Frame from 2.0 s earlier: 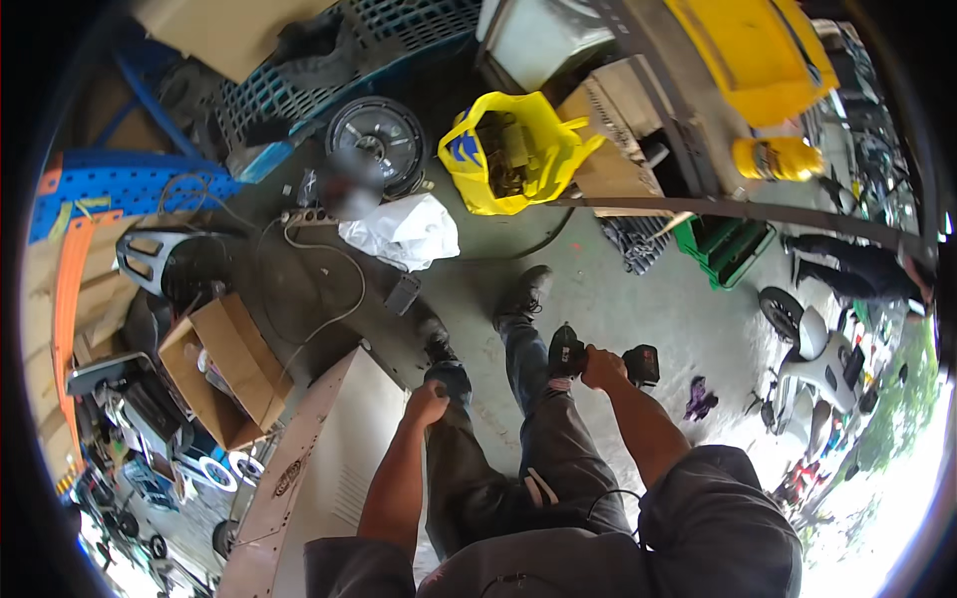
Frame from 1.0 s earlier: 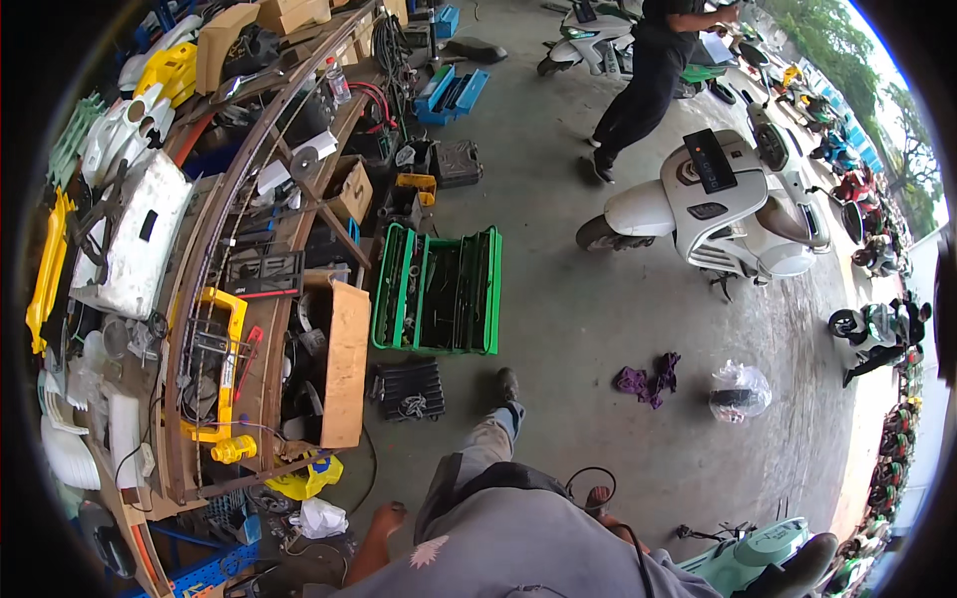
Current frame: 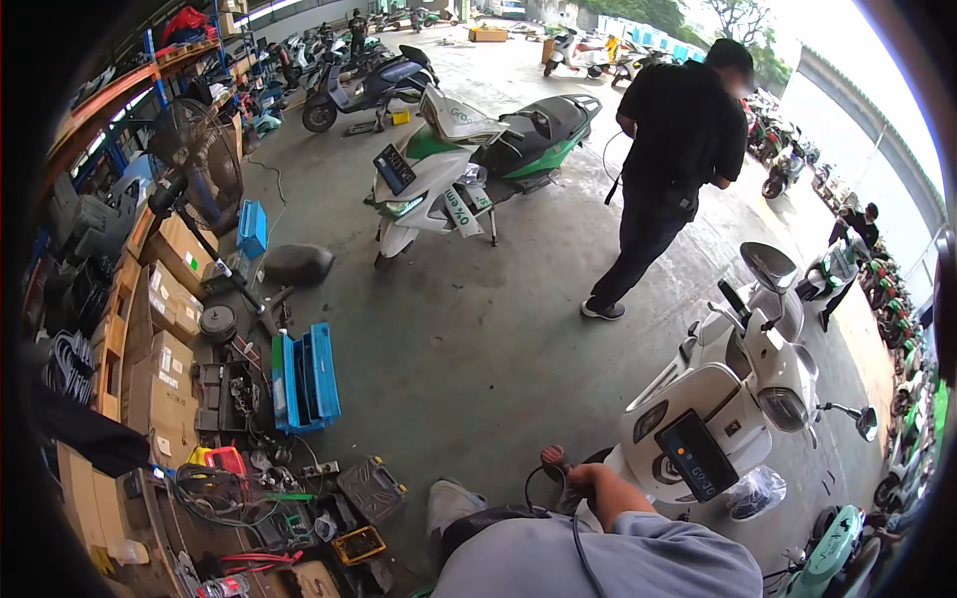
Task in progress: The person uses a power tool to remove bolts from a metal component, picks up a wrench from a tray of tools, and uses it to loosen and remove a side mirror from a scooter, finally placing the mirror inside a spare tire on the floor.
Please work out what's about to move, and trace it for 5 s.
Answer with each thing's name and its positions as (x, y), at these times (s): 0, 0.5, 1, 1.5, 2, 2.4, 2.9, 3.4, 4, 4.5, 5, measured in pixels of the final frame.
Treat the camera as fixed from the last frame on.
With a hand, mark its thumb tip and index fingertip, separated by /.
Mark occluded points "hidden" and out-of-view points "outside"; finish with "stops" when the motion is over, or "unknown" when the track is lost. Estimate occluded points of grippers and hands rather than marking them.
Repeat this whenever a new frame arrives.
cordless impact wrench: (558, 463) (477, 342) (434, 265) (407, 211) (389, 172) (425, 139) (413, 121) (451, 106) (472, 143) (472, 164) (470, 165)
left hand: (428, 575)/(421, 574) (313, 312)/(310, 310) (302, 293)/(299, 301) (309, 179)/(309, 180) (336, 150)/(337, 152) (389, 124)/(390, 127) (412, 114)/(413, 118) (471, 89)/(473, 92) (488, 103)/(490, 107) (487, 125)/(489, 131) (494, 127)/(493, 130)
right hand: (561, 488)/(566, 489) (488, 370)/(497, 373) (429, 283)/(434, 289) (364, 241)/(365, 249) (375, 181)/(373, 188) (417, 147)/(416, 148) (402, 125)/(396, 131) (444, 108)/(439, 113) (470, 140)/(465, 148) (463, 168)/(462, 173) (433, 176)/(429, 177)

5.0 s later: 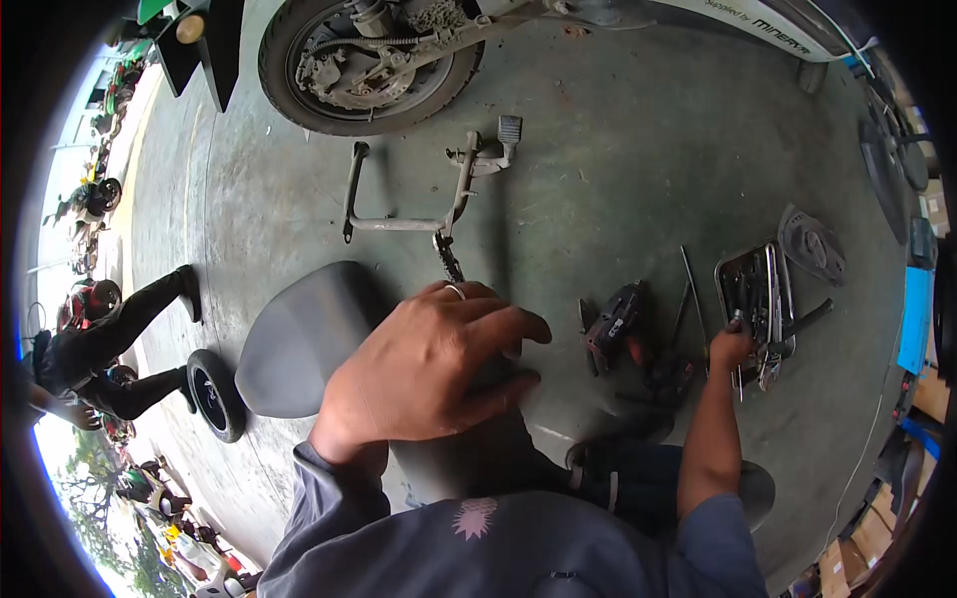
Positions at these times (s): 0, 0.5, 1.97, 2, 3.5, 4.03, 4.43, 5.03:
cordless impact wrench: (621, 329) (621, 329) (562, 327) (561, 324) (515, 257) (507, 262) (506, 266) (498, 268)
locking pliers: (447, 257) (447, 257) (447, 257) (447, 257) (461, 288) (465, 288) (456, 285) (446, 296)
small rusty bracket: hidden hidden (430, 243) (430, 243) (444, 253) (448, 250) (445, 246) (437, 256)
chrome socket: hidden hidden (483, 288) (480, 285) (452, 247) (455, 245) (457, 245) (448, 251)
left hand: (516, 370)/(540, 325) (520, 291)/(534, 294) (485, 284)/(493, 276) (483, 281)/(491, 273) (481, 295)/(473, 277) (483, 297)/(477, 285) (468, 299)/(466, 285) (460, 311)/(460, 298)
right hand: (734, 319)/(740, 322) (596, 339)/(608, 316) (539, 348)/(542, 344) (537, 345)/(540, 342) (513, 258)/(505, 279) (511, 257)/(498, 277) (513, 264)/(497, 283) (506, 267)/(494, 286)

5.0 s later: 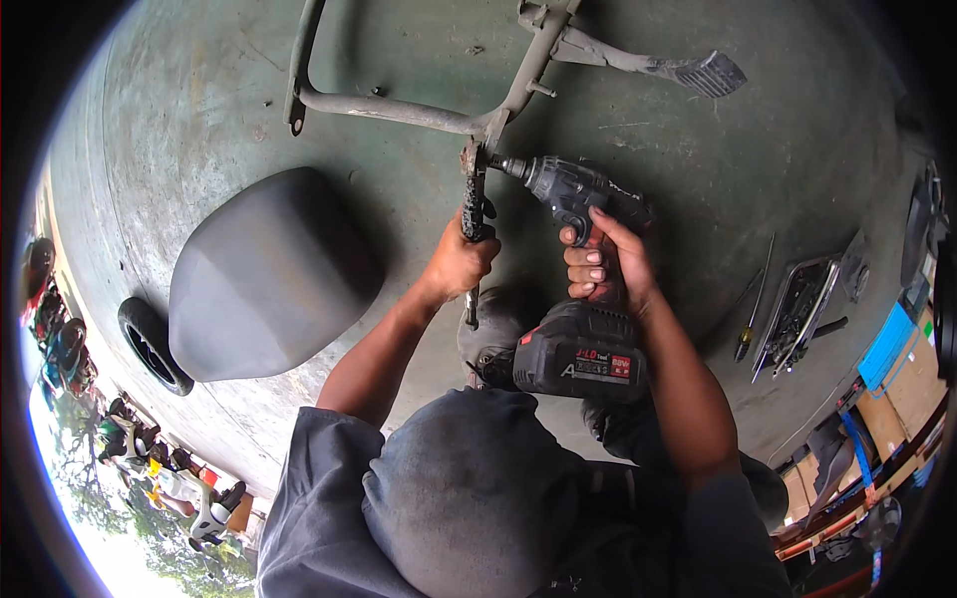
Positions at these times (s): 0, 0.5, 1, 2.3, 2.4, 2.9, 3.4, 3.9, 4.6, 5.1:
cordless impact wrench: (591, 212) (583, 214) (692, 217) (684, 219) stops
locking pliers: (474, 217) (481, 218) (432, 267) (366, 338) stops
metal scooter center stand: (437, 105) (443, 106) (459, 110) (463, 114) (464, 113) (466, 112) (461, 113) (453, 116) (447, 110) (447, 110)
small rusty bracket: (471, 155) (424, 190) (424, 190) (450, 208) (456, 221) (435, 210) hidden hidden hidden hidden
chrome socket: (510, 166) (512, 164) (625, 167) (618, 172) stops
short bolt: hidden (475, 152) (508, 155) (508, 155) (509, 154) (512, 153) (524, 167) (552, 206) (576, 195) (593, 186)
short bolt: hidden hidden (368, 107) (368, 107) (368, 107) (368, 107) (368, 107) (437, 142) (527, 197) (595, 143)
left hand: (496, 244)/(494, 220) (499, 245)/(499, 221) (443, 295)/(428, 254) (447, 228)/(425, 184) (449, 234)/(421, 188) (446, 206)/(453, 184) (505, 160)/(497, 157) (393, 99)/(375, 93) (539, 222)/(539, 173) (500, 231)/(498, 187)
right hand: (597, 208)/(577, 237) (600, 206)/(564, 233) (698, 217)/(676, 234) (524, 164)/(533, 153) (523, 163)/(531, 153) (529, 163)/(536, 159) (530, 181)/(538, 161) (555, 202)/(547, 192) (586, 192)/(601, 170) unknown

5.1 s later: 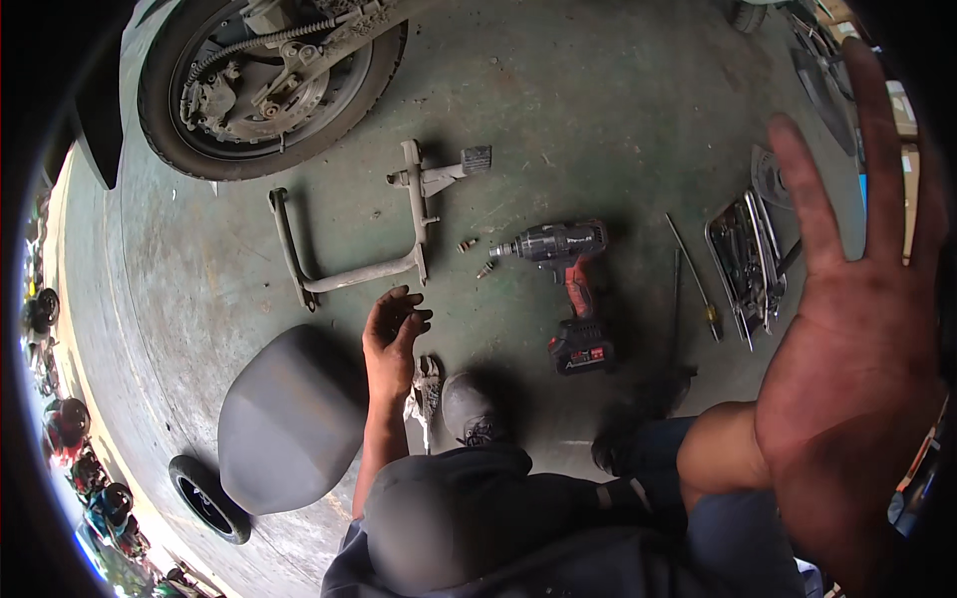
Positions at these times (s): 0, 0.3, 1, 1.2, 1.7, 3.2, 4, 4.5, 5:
locking pliers: (426, 395) (437, 398) (444, 342) (440, 355) (482, 338) (629, 305) (736, 360) (736, 360) hidden
left hand: (415, 316)/(406, 291) (422, 391)/(398, 377) (421, 347)/(404, 325) (408, 321)/(399, 297) (428, 320)/(425, 305) (646, 327)/(650, 313) (455, 422)/(432, 383) outside outside
right hand: (754, 576)/(760, 174) outside/(911, 366) unknown

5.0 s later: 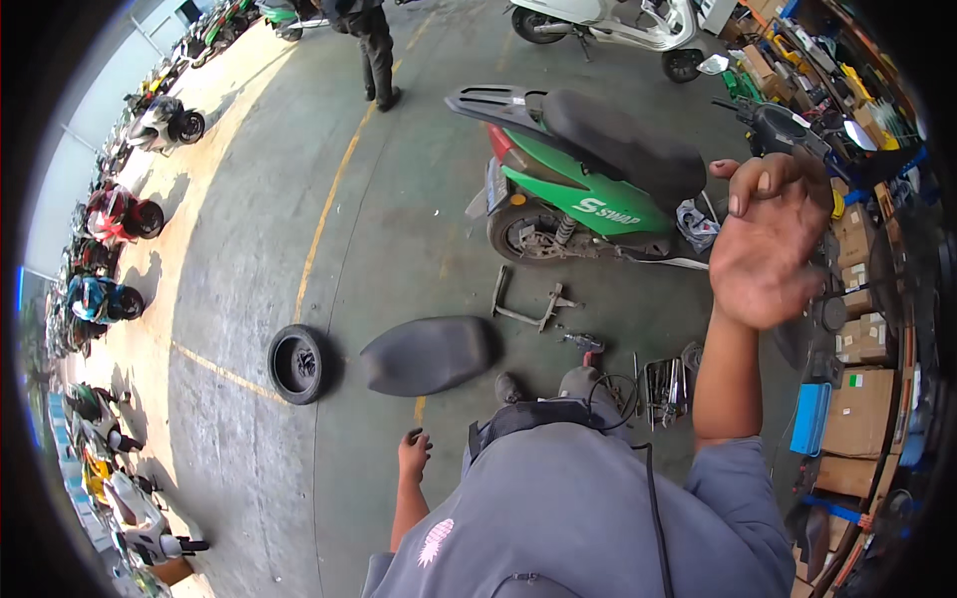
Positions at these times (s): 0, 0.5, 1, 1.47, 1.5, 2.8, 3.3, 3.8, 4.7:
left hand: (434, 435)/(429, 428) (418, 421)/(414, 421) (317, 233)/(314, 231) (349, 173)/(350, 176) (349, 164)/(351, 166) (642, 89)/(645, 94) (719, 125)/(717, 129) (717, 125)/(713, 119) (638, 84)/(636, 86)
right hand: (814, 291)/(817, 169) (614, 406)/(619, 411) (409, 125)/(410, 125) (494, 97)/(508, 100) (495, 98)/(509, 103) (730, 99)/(724, 109) (728, 89)/(718, 86) (729, 85)/(719, 90) (573, 143)/(572, 153)

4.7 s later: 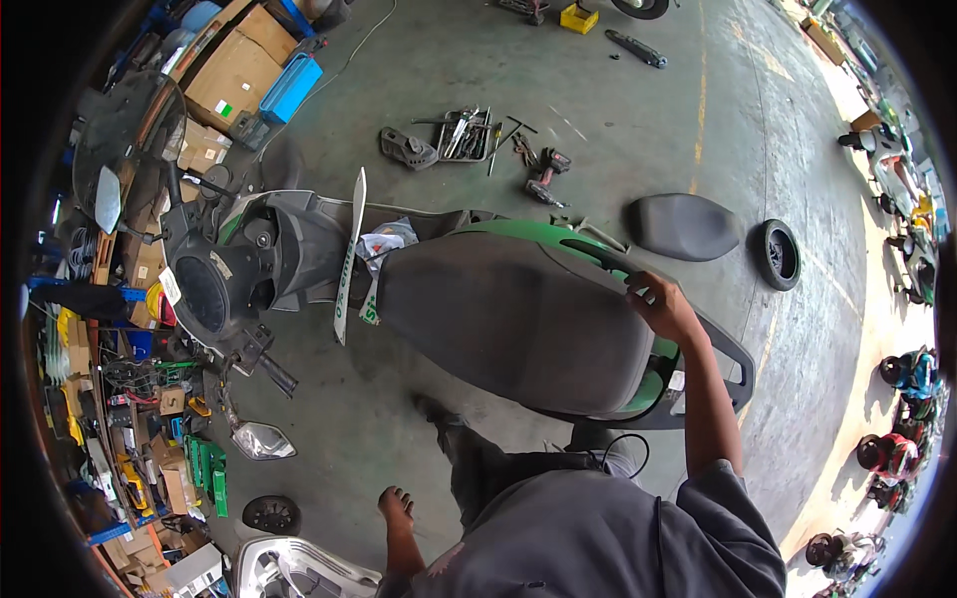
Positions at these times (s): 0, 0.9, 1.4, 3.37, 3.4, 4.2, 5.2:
left hand: (392, 481)/(394, 481) (594, 269)/(571, 262) (583, 288)/(554, 295) (473, 129)/(471, 136) (480, 124)/(478, 132) (515, 110)/(511, 114) (505, 110)/(501, 114)
right hand: (637, 297)/(636, 286) (796, 392)/(793, 395) (745, 184)/(742, 188) (480, 93)/(482, 94) (483, 97)/(485, 98) (488, 140)/(481, 137) (457, 163)/(455, 163)

